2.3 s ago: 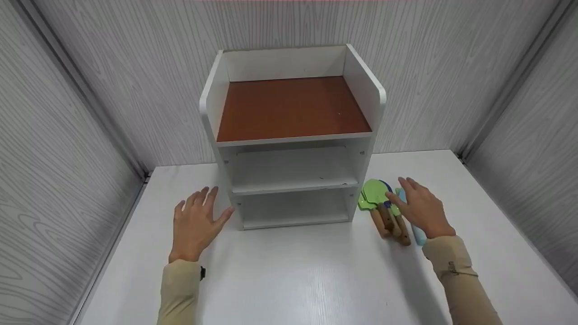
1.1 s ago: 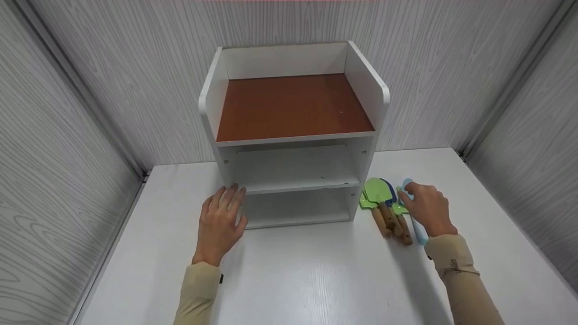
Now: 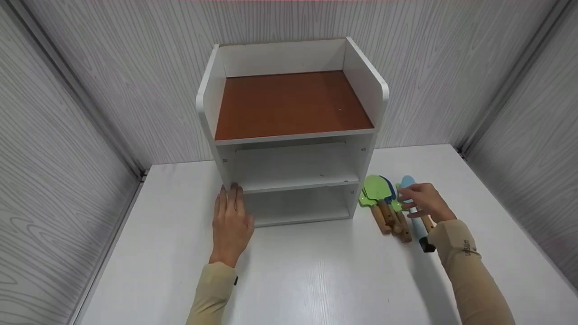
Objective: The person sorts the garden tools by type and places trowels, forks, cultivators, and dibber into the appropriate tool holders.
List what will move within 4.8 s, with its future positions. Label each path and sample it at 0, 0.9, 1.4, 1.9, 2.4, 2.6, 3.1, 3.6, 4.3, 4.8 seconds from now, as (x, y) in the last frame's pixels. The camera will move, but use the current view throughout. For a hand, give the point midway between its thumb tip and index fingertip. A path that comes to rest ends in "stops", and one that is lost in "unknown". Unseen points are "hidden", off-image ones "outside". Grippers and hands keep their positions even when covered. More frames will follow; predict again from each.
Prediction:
right hand: (395, 187) (393, 186) (391, 187) (387, 189) (385, 190) (383, 191) (377, 191) (374, 205) (373, 201) (378, 200)

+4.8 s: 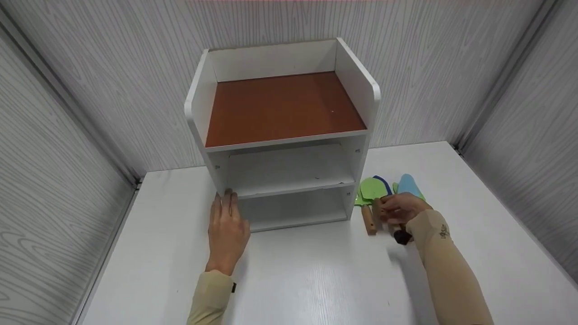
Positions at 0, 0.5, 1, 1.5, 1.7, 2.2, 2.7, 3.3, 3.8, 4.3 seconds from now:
green trowel with wooden handle: (376, 199) (375, 199) (374, 197) (374, 195) (375, 194) (379, 193) (382, 195) (383, 193) (381, 190) (373, 186)

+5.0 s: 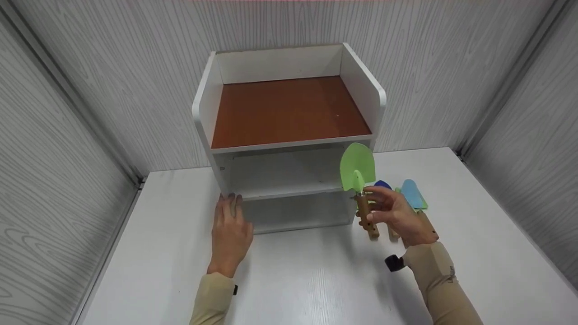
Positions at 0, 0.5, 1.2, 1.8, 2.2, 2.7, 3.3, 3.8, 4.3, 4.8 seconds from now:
green trowel with wooden handle: (360, 186) (350, 184) (336, 184) (318, 185) (305, 185) (292, 185) (280, 182) (273, 175) (264, 154) (263, 140)
right hand: (359, 200) (350, 198) (338, 198) (320, 198) (308, 199) (296, 199) (287, 196) (279, 190) (269, 169) (266, 151)

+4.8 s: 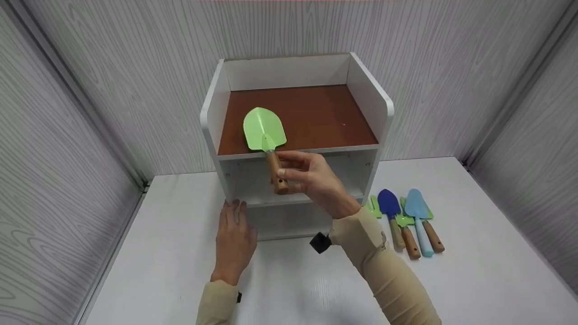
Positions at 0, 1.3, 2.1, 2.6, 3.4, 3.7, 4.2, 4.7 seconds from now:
green trowel with wooden handle: (269, 148) (250, 119) (251, 119) (249, 118) (245, 117) stops
right hand: (272, 159) (244, 120) (247, 116) (246, 114) (248, 120) (245, 121) (248, 127) (279, 157)

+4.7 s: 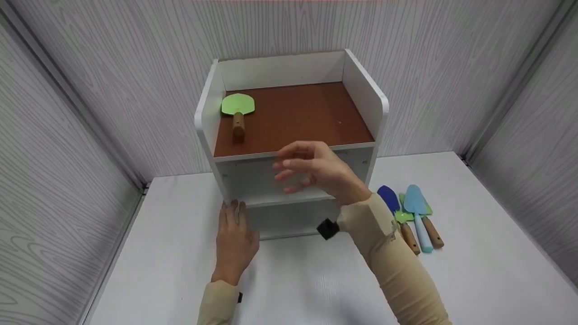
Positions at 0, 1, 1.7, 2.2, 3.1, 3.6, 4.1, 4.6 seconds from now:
right hand: (275, 157) (320, 187) (350, 194) (363, 194) (394, 187) (397, 193) (394, 206) (395, 211)

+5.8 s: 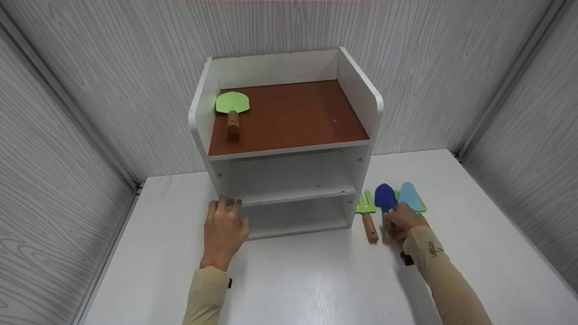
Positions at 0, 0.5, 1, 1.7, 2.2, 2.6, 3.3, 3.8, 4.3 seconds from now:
dark blue trowel with pale wooden handle: (387, 212) (386, 213) (385, 213) (386, 212) (393, 207) (394, 203) (393, 198) (389, 196) (389, 193)
right hand: (381, 219) (380, 217) (382, 213) (385, 212) (392, 209) (393, 205) (392, 203) stops

